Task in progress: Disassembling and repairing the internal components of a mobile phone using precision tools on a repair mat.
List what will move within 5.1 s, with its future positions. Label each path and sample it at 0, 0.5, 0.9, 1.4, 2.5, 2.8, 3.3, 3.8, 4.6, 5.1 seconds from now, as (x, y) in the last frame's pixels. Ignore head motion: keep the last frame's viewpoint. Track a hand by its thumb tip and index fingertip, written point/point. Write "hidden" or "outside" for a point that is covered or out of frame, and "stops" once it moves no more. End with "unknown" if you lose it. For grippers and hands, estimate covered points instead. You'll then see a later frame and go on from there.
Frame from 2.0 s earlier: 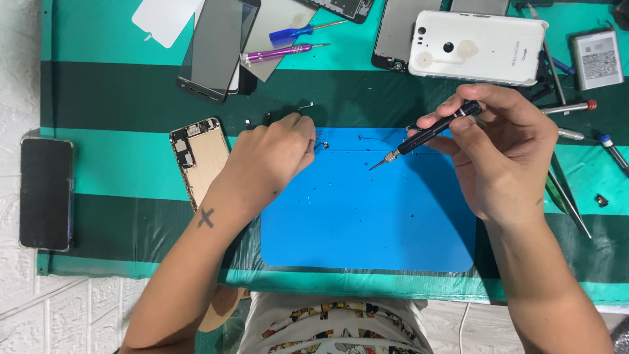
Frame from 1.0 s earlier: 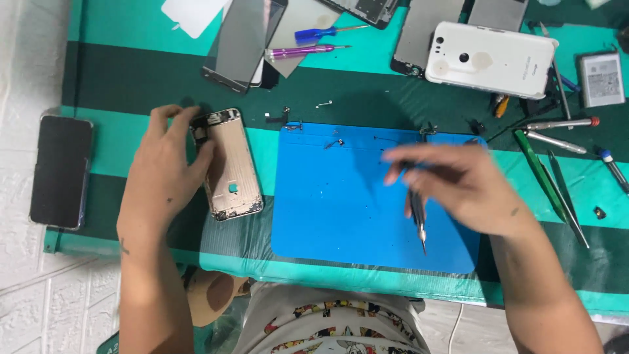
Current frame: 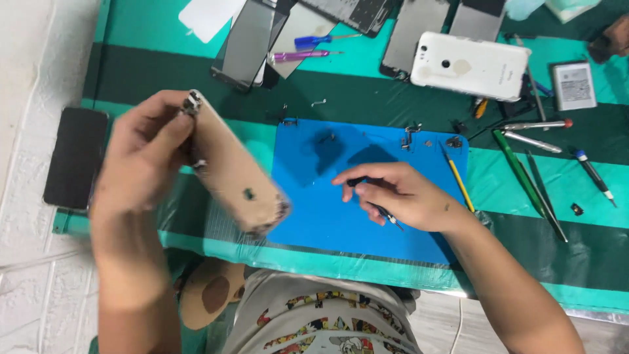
gold iPhone back housing: (232, 167) (373, 162) (399, 182) (421, 184) (403, 194) (398, 196) (394, 198) (395, 182) (395, 138) (400, 132)
black precision screwdriver: (377, 205) (420, 173) (462, 142) (480, 134) (468, 150) (465, 151) (459, 153) (444, 172) (423, 199) (423, 198)
left hand: (183, 117)/(198, 104) (302, 146)/(306, 132) (327, 165)/(377, 153) (394, 157)/(441, 165) (367, 170)/(402, 169) (362, 175)/(379, 187) (361, 175)/(378, 192) (373, 155)/(416, 154) (371, 136)/(400, 126) (372, 141)/(396, 126)
right hand: (361, 187)/(335, 180) (462, 147)/(424, 128) (450, 142)/(427, 124) (480, 134)/(443, 122) (485, 148)/(426, 129) (482, 150)/(422, 129) (473, 153)/(419, 131) (467, 126)/(447, 97) (367, 205)/(361, 186) (359, 199)/(367, 196)

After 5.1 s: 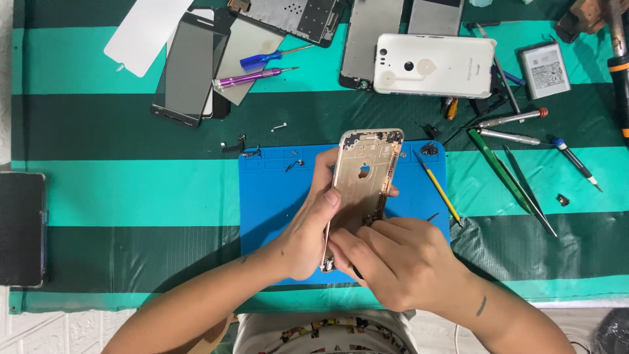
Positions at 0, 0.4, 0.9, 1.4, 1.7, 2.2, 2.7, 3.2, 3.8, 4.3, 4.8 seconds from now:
gold iPhone back housing: (362, 197) (361, 197) (361, 195) (349, 194) (348, 193) (352, 194) (350, 193) (116, 119) (112, 104) (119, 103) (128, 105)
black precision screwdriver: (403, 238) (373, 259) (375, 257) (419, 230) (434, 228) (413, 227) (468, 196) (473, 165) (352, 169) (283, 149) (284, 159)
left hand: (336, 193)/(364, 158) (337, 198)/(365, 163) (333, 196)/(362, 154) (315, 184)/(347, 150) (315, 178)/(346, 134) (320, 192)/(354, 152) (315, 188)/(349, 150) (22, 157)/(186, 65) (42, 112)/(151, 62) (39, 107)/(157, 56) (56, 107)/(166, 60)
right hand: (333, 249)/(343, 241) (341, 245)/(340, 231) (347, 237)/(340, 226) (378, 218)/(372, 201) (387, 213)/(383, 198) (373, 216)/(371, 199) (419, 182)/(425, 183) (432, 150)/(439, 152) (329, 178)/(325, 166) (276, 150)/(273, 150) (278, 166)/(280, 166)

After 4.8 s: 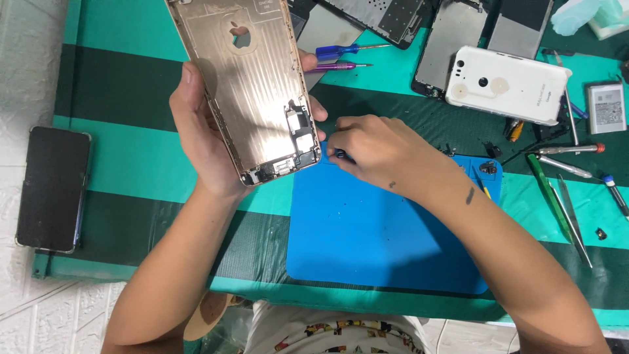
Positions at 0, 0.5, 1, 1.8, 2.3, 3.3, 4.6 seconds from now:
gold iPhone back housing: (250, 81) (250, 79) (247, 75) (258, 81) (345, 137) (425, 185) (450, 179)
black precision screwdriver: (343, 154) (336, 152) (328, 146) (360, 134) (536, 204) (470, 270) (515, 259)
left hand: (193, 72)/(287, 38) (193, 68)/(289, 36) (190, 64)/(288, 37) (204, 70)/(298, 42) (293, 133)/(385, 115) (392, 163)/(453, 152) (423, 193)/(453, 146)
right hand: (336, 160)/(337, 161) (336, 155)/(345, 154) (323, 153)/(335, 151) (353, 142)/(339, 123) (543, 192)/(514, 170) (416, 260)/(431, 226) (482, 221)/(469, 208)

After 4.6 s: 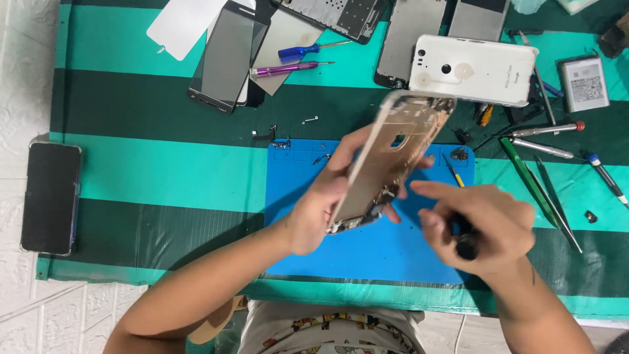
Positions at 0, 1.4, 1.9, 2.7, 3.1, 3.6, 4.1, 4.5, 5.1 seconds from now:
gold iPhone back housing: (387, 162) (384, 158) (394, 164) (389, 152) (377, 152) (372, 157) (372, 138) stops
black precision screwdriver: (464, 239) (434, 282) (408, 274) (416, 254) (441, 241) (456, 231) (503, 221) (495, 262) (460, 262)
left hand: (353, 175)/(396, 131) (333, 152)/(378, 151) (341, 158)/(387, 151) (340, 147)/(380, 125) (337, 143)/(377, 104) (335, 148)/(378, 106) (327, 171)/(372, 101) (330, 168)/(391, 111) (325, 162)/(398, 123)
right hand: (431, 203)/(420, 192) (399, 248)/(380, 232) (376, 254)/(362, 226) (375, 246)/(377, 202) (398, 234)/(396, 189) (414, 235)/(408, 194) (489, 238)/(467, 205) (501, 287)/(512, 276) (457, 288)/(459, 271)

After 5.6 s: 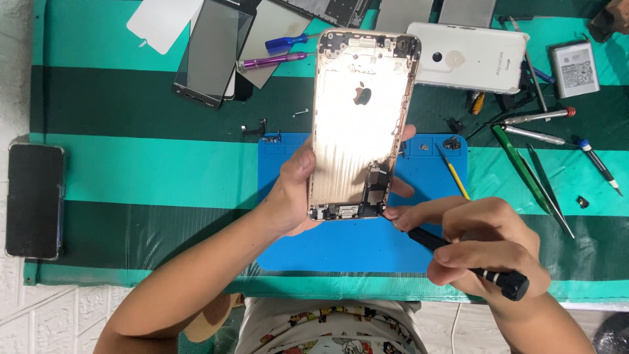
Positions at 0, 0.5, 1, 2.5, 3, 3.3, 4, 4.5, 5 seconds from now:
gold iPhone back housing: (360, 126) (350, 115) (347, 115) (355, 122) (357, 121) (356, 119) stops
black precision screwdriver: (447, 251) (440, 230) (445, 232) (438, 217) (443, 212) (442, 204) (443, 194) stops
left hand: (315, 159)/(386, 110) (313, 143)/(367, 89) (313, 146)/(357, 83) (321, 140)/(371, 98) (324, 141)/(362, 92) (320, 138)/(360, 89) (320, 133)/(358, 93) (319, 137)/(360, 91) (317, 132)/(365, 96)
right hand: (437, 274)/(441, 259) (412, 243)/(429, 219) (435, 251)/(449, 216) (436, 235)/(469, 223) (435, 231)/(478, 204) (451, 213)/(482, 183) (470, 198)/(495, 169) (457, 201)/(481, 176) (464, 201)/(486, 163)

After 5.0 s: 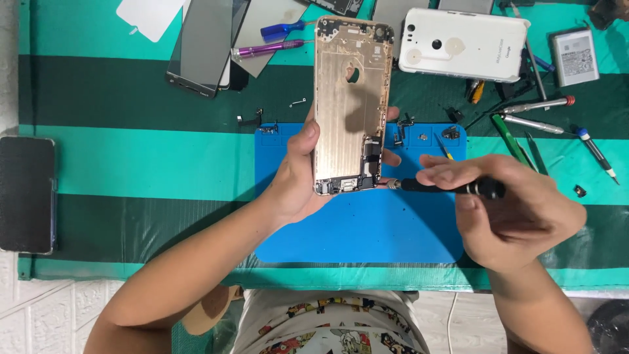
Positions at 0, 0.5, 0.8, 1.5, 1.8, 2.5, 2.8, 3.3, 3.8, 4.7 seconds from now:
gold iPhone back housing: (352, 105) (352, 109) (351, 107) (341, 97) (340, 96) (367, 120) (371, 127) (361, 114) (381, 146) (369, 122)
black precision screwdriver: (440, 186) (435, 189) (434, 180) (445, 186) (437, 212) (449, 208) (488, 222) (464, 122) (471, 135) (469, 162)
left hand: (316, 122)/(364, 85) (319, 125)/(365, 85) (322, 122)/(355, 80) (314, 119)/(340, 69) (315, 112)/(340, 68) (339, 136)/(364, 89) (342, 143)/(366, 91) (336, 130)/(358, 80) (368, 161)/(386, 117) (346, 134)/(369, 93)
right hand: (464, 191)/(487, 152) (434, 205)/(465, 184) (447, 184)/(465, 153) (476, 194)/(484, 191) (450, 227)/(464, 225) (466, 224)/(478, 223) (508, 225)/(521, 213) (456, 119)/(441, 113) (456, 131)/(447, 126) (447, 158)/(450, 152)

